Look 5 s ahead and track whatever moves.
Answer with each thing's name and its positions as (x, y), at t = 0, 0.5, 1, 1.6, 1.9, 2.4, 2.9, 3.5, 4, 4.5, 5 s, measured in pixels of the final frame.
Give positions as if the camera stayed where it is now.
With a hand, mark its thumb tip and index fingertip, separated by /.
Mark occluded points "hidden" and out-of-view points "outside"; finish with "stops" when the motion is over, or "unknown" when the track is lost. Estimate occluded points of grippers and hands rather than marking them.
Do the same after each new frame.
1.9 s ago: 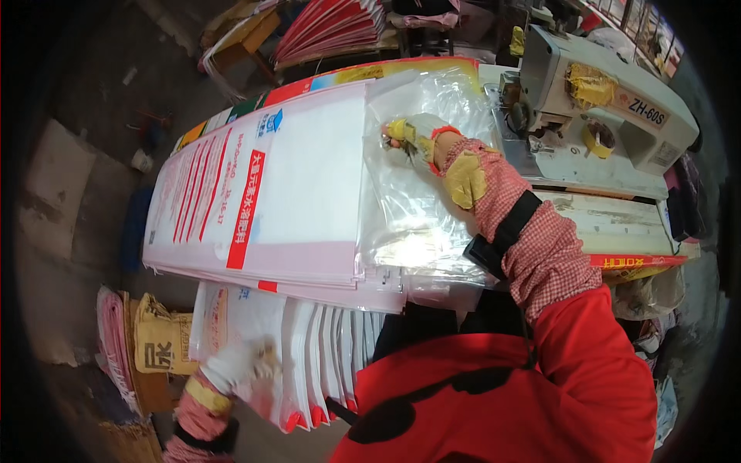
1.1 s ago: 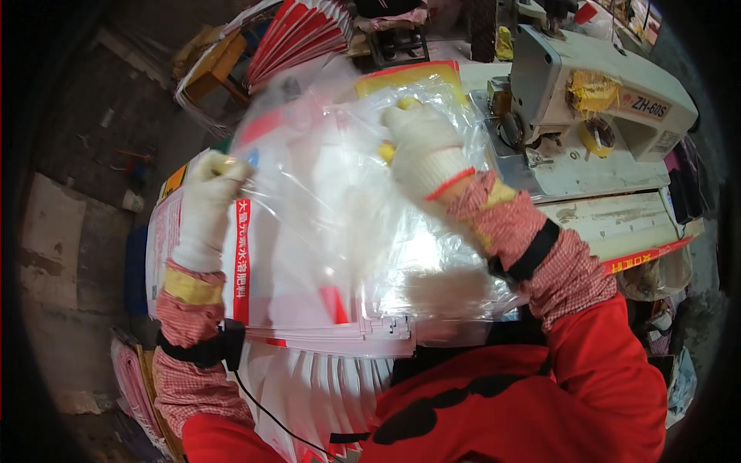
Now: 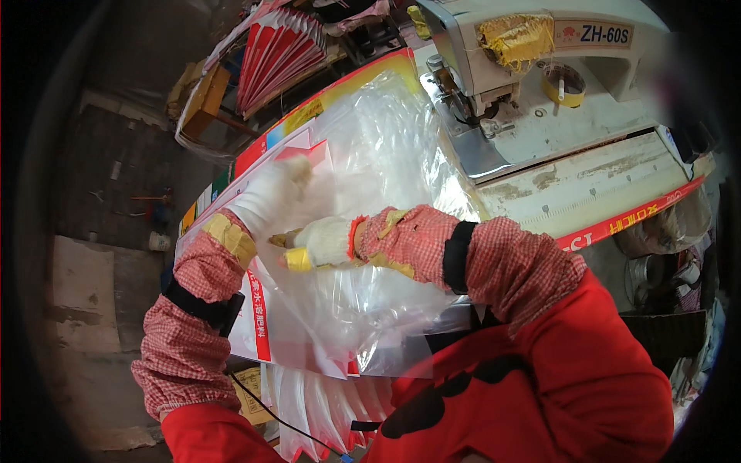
white and red printed sack with clear liner: (318, 272) (291, 246) (351, 248) (373, 261) (365, 250) (436, 274) (426, 271) (378, 187) (378, 201) (381, 155) (379, 205)
left hand: (305, 183)/(306, 183) (227, 37)/(222, 34) (328, 18)/(313, 22) (334, 24)/(320, 23) (331, 27)/(328, 27) (421, 104)/(429, 98) (418, 114)/(422, 114) (379, 43)/(376, 41) (519, 178)/(524, 147) (445, 323)/(414, 282) (536, 224)/(489, 181)
right hand: (282, 265)/(283, 245) (334, 372)/(328, 361) (483, 273)/(499, 229) (431, 283)/(440, 276) (416, 266)/(417, 257) (540, 287)/(539, 274) (553, 304)/(549, 287) (467, 155)/(470, 153) (467, 145)/(463, 137) (463, 165)/(456, 149) (475, 155)/(466, 155)

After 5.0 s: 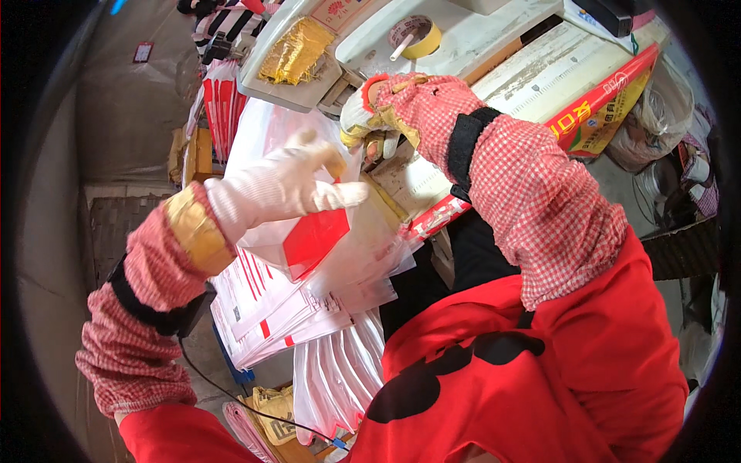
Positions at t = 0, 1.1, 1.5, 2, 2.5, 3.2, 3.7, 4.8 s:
white and red printed sack with clear liner: (289, 220) (291, 187) (269, 195) (261, 206) (289, 202) (263, 176) (272, 170) (310, 185)
left hand: (362, 197)/(332, 175) (417, 318)/(411, 299) (357, 281)/(352, 272) (323, 322)/(320, 318) (398, 335)/(408, 330) (369, 290)/(352, 283) (332, 276)/(334, 260) (278, 239)/(282, 217)
right hand: (354, 149)/(353, 150) (409, 229)/(398, 211) (364, 159)/(369, 144) (353, 169)/(360, 163) (356, 168)/(359, 158) (345, 189)/(347, 187) (376, 132)/(375, 159) (378, 130)/(374, 141)

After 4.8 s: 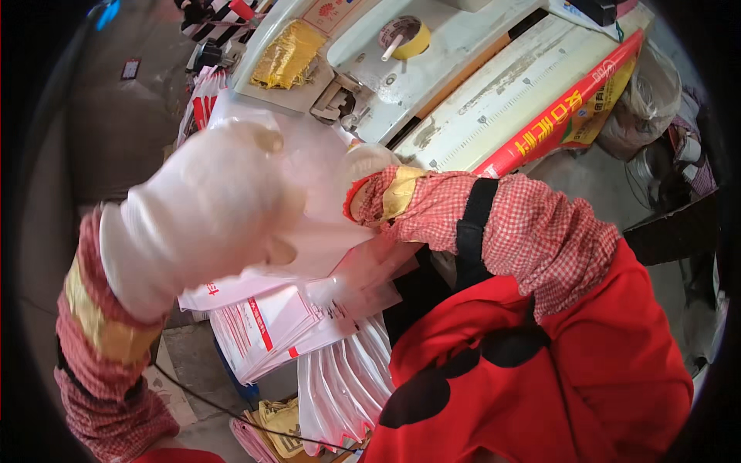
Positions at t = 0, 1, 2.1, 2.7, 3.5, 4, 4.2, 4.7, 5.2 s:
white and red printed sack with clear liner: (307, 191) (186, 199) (186, 273) (229, 328) (260, 385) (262, 395) (262, 407) (260, 431) (327, 394)
left hand: (280, 246)/(282, 223) (306, 193)/(307, 191) (200, 239)/(204, 234) (236, 356)/(236, 345) (375, 402)/(360, 395) (345, 406)/(356, 395) (316, 422)/(332, 413) (304, 450)/(316, 444) (425, 399)/(434, 390)
right hand: (372, 132)/(369, 143) (328, 175)/(307, 141) (296, 173)/(290, 151) (360, 346)/(345, 341) (331, 268)/(328, 259) (324, 215)/(304, 201) (339, 240)/(319, 229) (281, 356)/(279, 352) (384, 306)/(378, 297)

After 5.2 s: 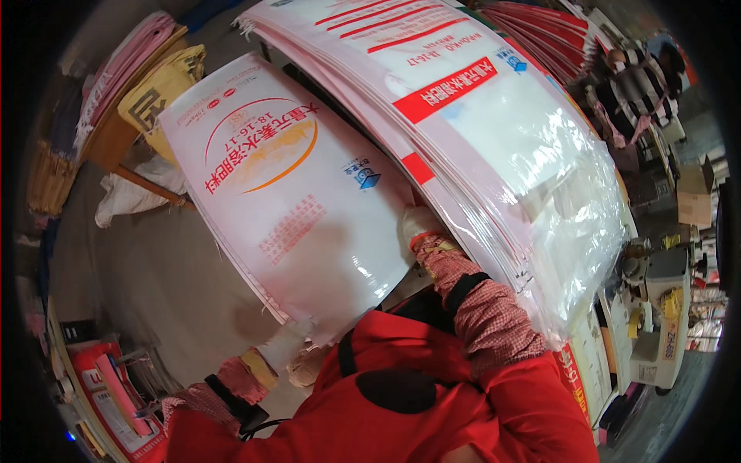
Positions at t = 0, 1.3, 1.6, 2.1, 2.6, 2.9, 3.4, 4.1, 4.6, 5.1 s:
white and red printed sack with clear liner: (289, 191) (496, 248) stops
white and red printed sack with clear liner: (475, 122) (514, 136) (504, 149) (512, 144) (516, 137) (512, 142) (508, 139) (475, 154) (534, 143) (507, 188)
left hand: (311, 326)/(315, 322) (349, 259)/(318, 262) (577, 168)/(565, 157) (569, 125)/(555, 126) (548, 36)/(542, 38) (578, 100)/(573, 96) (614, 64)/(614, 56) (599, 145)/(592, 144) (685, 122)/(689, 118) (679, 182)/(672, 165)
right hand: (420, 248)/(422, 232) (578, 170)/(568, 179) (589, 153)/(572, 156) (588, 160)/(572, 175) (572, 210)/(575, 218) (501, 229)/(508, 181) (600, 131)/(578, 114) (522, 136)/(505, 128) (501, 276)/(496, 244) (591, 318)/(613, 328)

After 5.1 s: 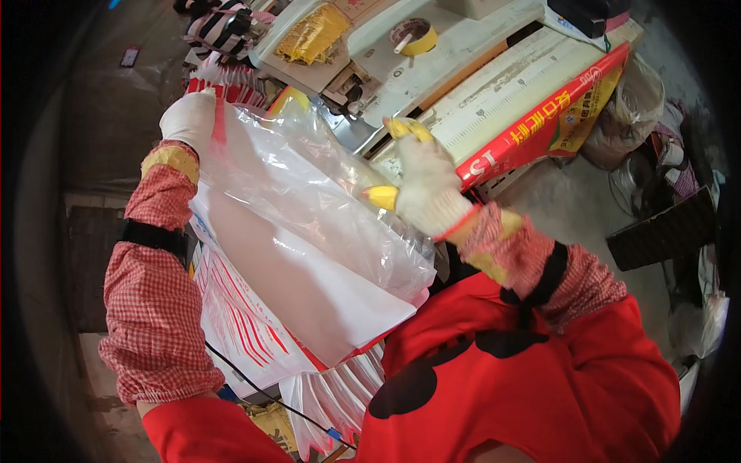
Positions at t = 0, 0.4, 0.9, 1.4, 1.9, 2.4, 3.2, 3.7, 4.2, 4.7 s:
white and red printed sack with clear liner: (301, 255) (305, 257) (344, 265) (355, 250) (343, 227) (316, 198) (288, 164) (274, 184) (295, 177) (287, 162)
left hand: (207, 95)/(205, 103) (229, 95)/(222, 102) (299, 104)/(295, 104) (326, 121)/(333, 117) (307, 108)/(308, 105) (292, 110)/(299, 106) (377, 207)/(324, 205) (310, 322)/(272, 288) (413, 313)/(401, 299) (379, 287)/(374, 262)
right hand: (377, 181)/(394, 122) (368, 225)/(361, 208) (356, 227)/(359, 225) (457, 218)/(451, 199) (422, 199)/(412, 176) (353, 139)/(341, 143) (342, 148)/(349, 148) (356, 140)/(357, 139) (373, 135)/(382, 115) (360, 159)/(360, 151)

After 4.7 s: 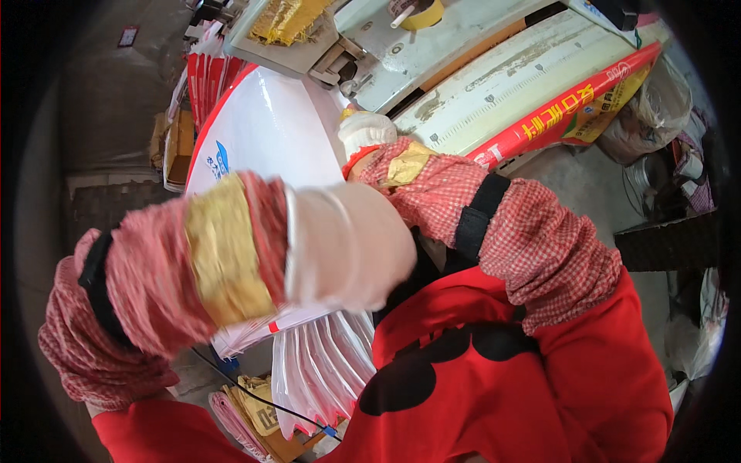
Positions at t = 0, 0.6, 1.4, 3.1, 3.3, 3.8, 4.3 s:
white and red printed sack with clear liner: (272, 150) (243, 114) (267, 164) (178, 179) (169, 182) (153, 147) (273, 302)
left hand: (361, 298)/(357, 270) (321, 259)/(314, 244) (436, 277)/(438, 272) (126, 261)/(103, 260) (191, 241)/(163, 225) (131, 266)/(106, 253) (236, 318)/(227, 301)
right hand: (357, 140)/(358, 131) (344, 141)/(353, 139) (335, 137)/(341, 132) (267, 149)/(266, 145) (221, 143)/(213, 126) (330, 75)/(337, 46) (220, 227)/(183, 219)

